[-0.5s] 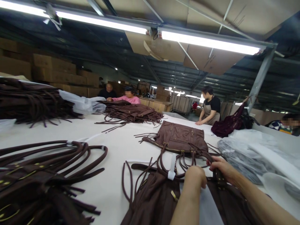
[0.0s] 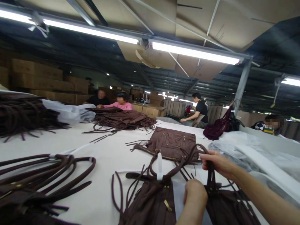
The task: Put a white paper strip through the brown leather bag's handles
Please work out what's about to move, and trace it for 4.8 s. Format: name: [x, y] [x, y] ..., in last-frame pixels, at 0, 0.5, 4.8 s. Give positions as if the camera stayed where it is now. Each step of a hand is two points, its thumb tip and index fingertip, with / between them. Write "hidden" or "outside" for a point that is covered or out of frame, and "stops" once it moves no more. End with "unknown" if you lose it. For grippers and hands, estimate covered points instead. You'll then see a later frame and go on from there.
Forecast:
wide white paper strip: hidden [203, 215] outside
brown leather bag: [187, 207] [195, 212] [200, 205]
right hand: [202, 156]/[203, 160] [221, 183]/[218, 180] outside

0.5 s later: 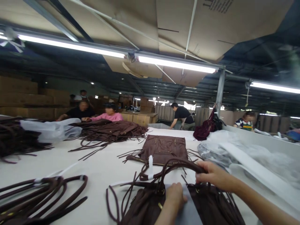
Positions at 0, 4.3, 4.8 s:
wide white paper strip: [188, 209] [185, 214] [185, 214]
brown leather bag: [183, 209] [185, 201] [180, 213]
narrow white wrapping strip: hidden outside [197, 212]
left hand: [184, 204]/[180, 191] [183, 171]/[186, 174] [192, 180]/[188, 179]
right hand: [199, 180]/[197, 177] outside [190, 195]/[191, 195]

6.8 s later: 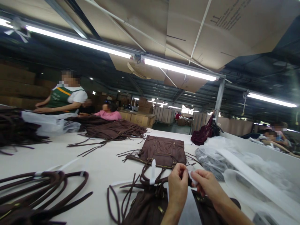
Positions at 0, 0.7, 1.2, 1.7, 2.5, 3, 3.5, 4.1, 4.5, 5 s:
wide white paper strip: [190, 209] [190, 209] [190, 209] [190, 209] outside outside stops
brown leather bag: [180, 212] [182, 212] [181, 214] [183, 220] outside outside outside outside outside outside
narrow white wrapping strip: [190, 174] [194, 175] [190, 175] [203, 172] [226, 168] stops
left hand: [187, 170]/[188, 173] [186, 176]/[190, 175] [184, 176]/[189, 176] [173, 174]/[178, 159] [188, 200]/[185, 187] unknown
right hand: [191, 172]/[193, 182] [192, 166]/[191, 172] [191, 158]/[192, 162] [189, 152]/[188, 148] outside unknown

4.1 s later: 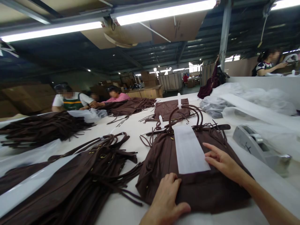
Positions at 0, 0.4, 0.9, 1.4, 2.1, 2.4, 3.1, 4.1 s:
brown leather bag: [191, 166] [194, 166] [195, 165] [195, 166] [190, 152] stops
left hand: [190, 213]/[184, 185] [191, 218]/[185, 188] [193, 219]/[184, 188] [193, 204]/[184, 188] [188, 157]/[180, 159] [187, 156]/[182, 156] [190, 163]/[184, 159] [180, 176]/[181, 178]
right hand: [207, 159]/[204, 145] [217, 206]/[203, 173] [217, 208]/[205, 180] [217, 206]/[209, 187] [202, 161]/[203, 159] [199, 161]/[201, 161] [211, 169]/[207, 154] [222, 177]/[208, 171]

